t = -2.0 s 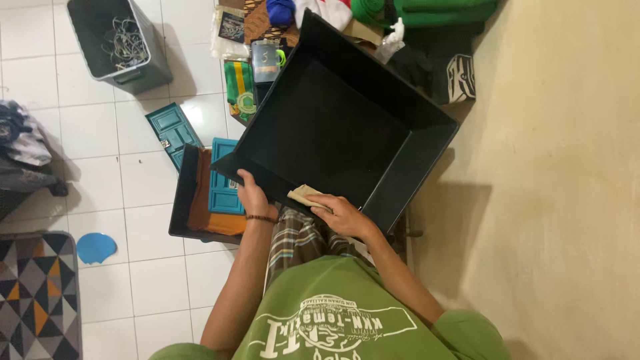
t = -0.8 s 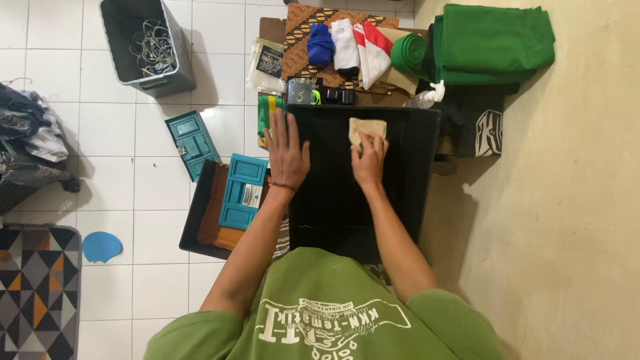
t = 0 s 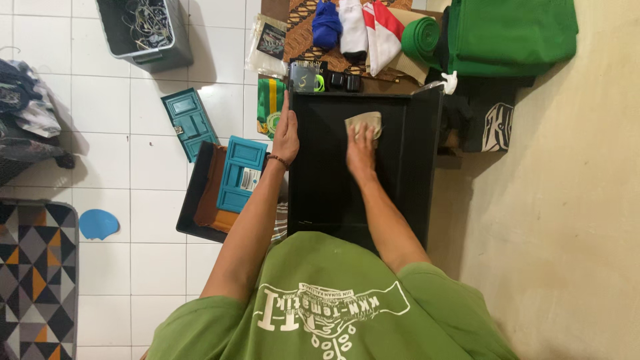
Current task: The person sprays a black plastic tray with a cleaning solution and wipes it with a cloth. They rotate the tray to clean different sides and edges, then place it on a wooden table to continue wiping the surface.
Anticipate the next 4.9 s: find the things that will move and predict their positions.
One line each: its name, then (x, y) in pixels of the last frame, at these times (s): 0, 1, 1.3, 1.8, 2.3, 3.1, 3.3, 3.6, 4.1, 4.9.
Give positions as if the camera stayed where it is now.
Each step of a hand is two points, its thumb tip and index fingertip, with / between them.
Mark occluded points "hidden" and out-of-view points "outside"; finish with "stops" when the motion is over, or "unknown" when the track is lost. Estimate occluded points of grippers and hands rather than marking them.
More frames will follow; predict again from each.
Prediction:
beige cloth: (363, 125) (324, 227) (327, 234) (320, 127) (305, 114) (301, 197) (301, 220) (317, 209) (323, 141) (305, 212)
left hand: (292, 111)/(286, 92) (294, 116)/(288, 97) (296, 118)/(290, 102) (295, 138)/(296, 131) (293, 134)/(296, 143) (276, 122)/(308, 124) (302, 134)/(307, 127) (305, 133)/(304, 124) (307, 125)/(301, 119) (310, 130)/(302, 118)
right hand: (358, 149)/(353, 126) (330, 242)/(325, 236) (340, 233)/(325, 232) (331, 130)/(324, 102) (308, 127)/(300, 108) (309, 214)/(295, 196) (311, 234)/(295, 222) (333, 193)/(320, 188) (313, 150)/(312, 133) (307, 222)/(303, 219)

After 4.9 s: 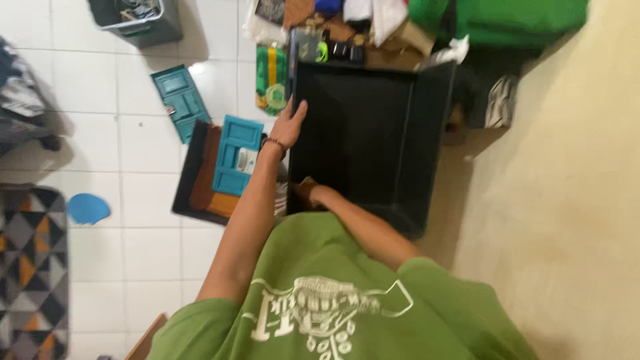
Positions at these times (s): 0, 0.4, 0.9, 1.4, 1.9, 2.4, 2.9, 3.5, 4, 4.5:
black plastic tray: (365, 145) (369, 142) (371, 141) (368, 138) (372, 141) (371, 135) (370, 141) (381, 137) (376, 133) (380, 136)
beige cloth: (303, 190) (304, 193) (340, 128) (362, 129) (345, 197) (400, 172) (302, 195) (347, 153) (345, 168) (344, 173)
clear spray bottle with white nozzle: (447, 54) (447, 54) (447, 54) (447, 54) (447, 54) (447, 54) (447, 54) (447, 54) (447, 54) (447, 34)
left hand: (305, 102)/(296, 89) (314, 106)/(295, 83) (310, 106)/(298, 87) (307, 108)/(301, 96) (309, 109)/(295, 93) (310, 107)/(305, 90) (308, 108)/(301, 87) (347, 154)/(341, 117) (337, 174)/(338, 143) (334, 177)/(343, 149)
right hand: (304, 200)/(301, 197) (304, 203)/(298, 202) (349, 128)/(334, 110) (367, 155)/(356, 134) (355, 210)/(347, 211) (384, 190)/(385, 192) (318, 196)/(299, 196) (344, 133)/(342, 115) (464, 35)/(481, 18) (460, 21)/(470, 9)

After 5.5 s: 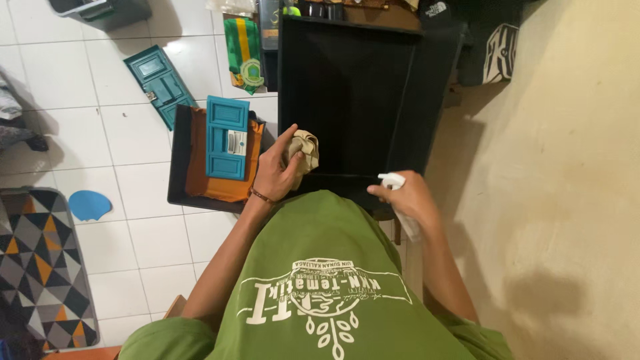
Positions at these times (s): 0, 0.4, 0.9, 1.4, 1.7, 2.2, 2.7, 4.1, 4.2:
clear spray bottle with white nozzle: (403, 205) (396, 212) (426, 212) (436, 208) (432, 205) (431, 202) (430, 194) (372, 204) (375, 197)
right hand: (372, 189)/(383, 190) (382, 204)/(393, 204) (406, 197)/(421, 194) (428, 175)/(441, 189) (426, 173)/(438, 186) (425, 169)/(437, 186) (409, 166)/(427, 180) (345, 203)/(366, 204) (345, 194)/(366, 194)

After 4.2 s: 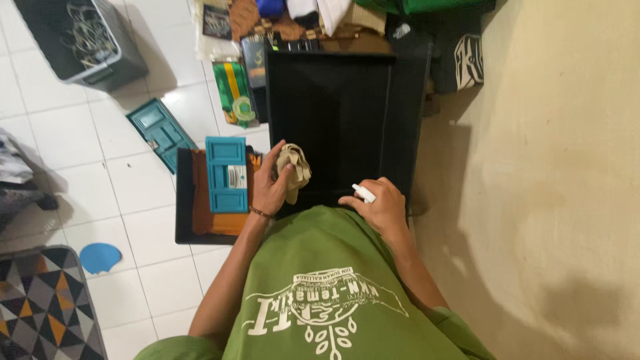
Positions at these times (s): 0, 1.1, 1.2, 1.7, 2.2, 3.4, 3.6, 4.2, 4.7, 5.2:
beige cloth: (294, 168) (293, 169) (293, 169) (281, 166) (267, 167) (261, 172) (259, 173) (263, 172) (268, 167) (274, 160)
clear spray bottle with white nozzle: (367, 198) (380, 152) (365, 153) (331, 174) (345, 191) outside (395, 15) (392, 24) (386, 16) (376, 22)
left hand: (290, 164)/(283, 140) (290, 166)/(283, 143) (290, 166)/(282, 143) (276, 163)/(266, 142) (260, 162)/(249, 142) (255, 168)/(240, 151) (251, 170)/(235, 156) (255, 170)/(242, 155) (260, 166)/(248, 151) (267, 157)/(253, 141)
right hand: (340, 200)/(360, 198) (356, 140)/(371, 152) (340, 147)/(356, 155) (312, 178)/(326, 179) (333, 202)/(342, 196) outside outside outside outside (374, 14)/outside

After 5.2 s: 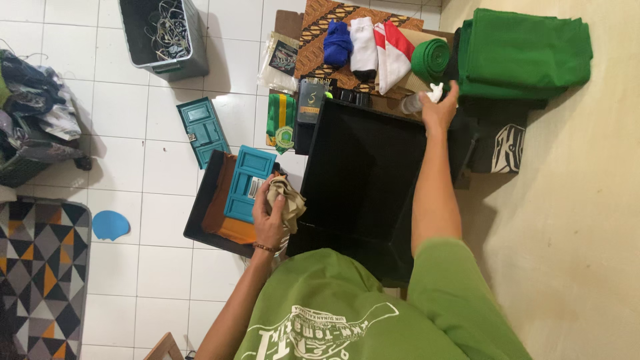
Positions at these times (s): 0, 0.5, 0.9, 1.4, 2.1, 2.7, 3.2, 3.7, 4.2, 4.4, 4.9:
black plastic tray: (365, 190) (365, 190) (373, 195) (367, 189) (369, 192) (372, 196) (374, 193) (373, 192) (373, 194) (373, 194) (377, 197)
beige cloth: (286, 202) (319, 174) (361, 132) (315, 136) (296, 238) (343, 114) (325, 153) (305, 228) (303, 234) (301, 243) (379, 140)
left hand: (280, 197)/(273, 179) (307, 178)/(308, 160) (313, 162)/(303, 139) (300, 159)/(302, 146) (306, 159)/(307, 151) (307, 160)/(307, 148) (308, 161)/(309, 149) (309, 163)/(309, 148) stops
right hand: (420, 93)/(454, 80) (320, 195)/(315, 183) (360, 144)/(359, 142) (316, 162)/(310, 145) (317, 241)/(307, 242) (347, 126)/(342, 116) (322, 162)/(318, 147) (311, 232)/(300, 220) (309, 243)/(297, 236) (306, 255)/(309, 256) (388, 149)/(376, 136)

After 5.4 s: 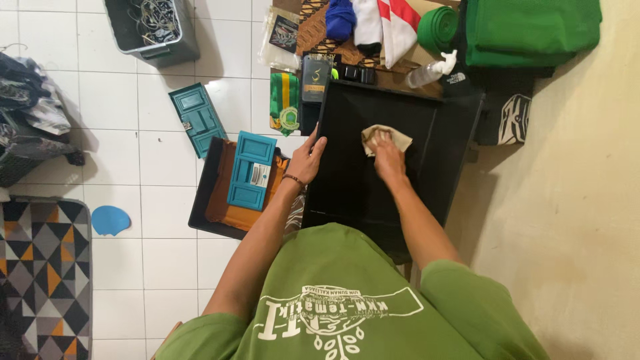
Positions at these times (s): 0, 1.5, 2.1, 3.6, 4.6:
beige cloth: (384, 140) (380, 196) (415, 129) (327, 215) (340, 186)
right hand: (388, 149)/(368, 136) (389, 194)/(365, 181) (417, 152)/(396, 130) (341, 219)/(331, 221) (324, 192)/(323, 180)

